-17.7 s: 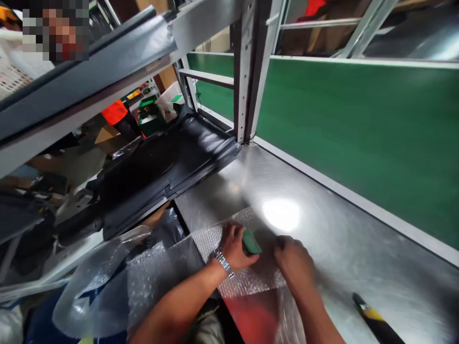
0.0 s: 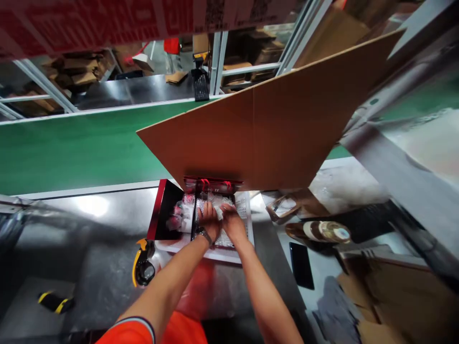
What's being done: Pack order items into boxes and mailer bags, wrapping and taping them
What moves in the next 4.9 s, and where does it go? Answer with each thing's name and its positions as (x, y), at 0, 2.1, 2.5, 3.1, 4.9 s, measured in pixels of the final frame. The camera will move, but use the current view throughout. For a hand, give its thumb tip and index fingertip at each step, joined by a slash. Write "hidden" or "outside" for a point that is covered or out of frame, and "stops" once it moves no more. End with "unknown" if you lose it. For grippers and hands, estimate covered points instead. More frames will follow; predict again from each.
yellow and black utility knife: (55, 303) (55, 303) (55, 303) (61, 286) (119, 245)
bubble wrap sheet: (39, 311) (39, 311) (39, 311) (53, 295) (74, 285)
small pink bottle in plastic: hidden hidden (165, 228) hidden (117, 285)
left hand: (217, 217)/(216, 209) outside/(71, 334) (54, 324)/(44, 314) (74, 310)/(60, 288) (119, 290)/(134, 279)

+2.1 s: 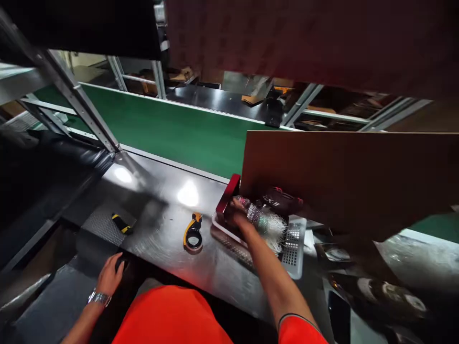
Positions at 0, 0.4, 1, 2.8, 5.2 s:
yellow and black utility knife: (121, 224) (121, 224) (127, 217) (176, 210) (176, 210)
bubble wrap sheet: (108, 222) (108, 222) (116, 221) (139, 221) (139, 221)
small pink bottle in plastic: hidden (237, 211) hidden (187, 234) (152, 213)
left hand: (122, 262)/(123, 255) (112, 241)/(106, 231) (125, 240)/(119, 219) (192, 237)/(194, 238) (147, 220)/(148, 203)

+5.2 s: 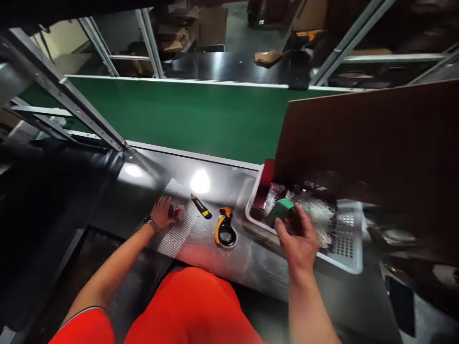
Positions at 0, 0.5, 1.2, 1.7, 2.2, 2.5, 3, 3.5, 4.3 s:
small green box: (282, 212) (176, 202) (178, 207) (178, 207) (178, 207) (176, 206) (179, 204) stops
small pink bottle in plastic: hidden hidden hidden (271, 190) (272, 191) (237, 226) (177, 212) stops
right hand: (270, 216)/(285, 202) (176, 204)/(174, 202) (277, 215)/(272, 211) (276, 188)/(272, 186) (275, 194)/(274, 191) (231, 233)/(232, 222) (178, 222)/(178, 214) (186, 224)/(186, 212) (198, 193)/(198, 190)

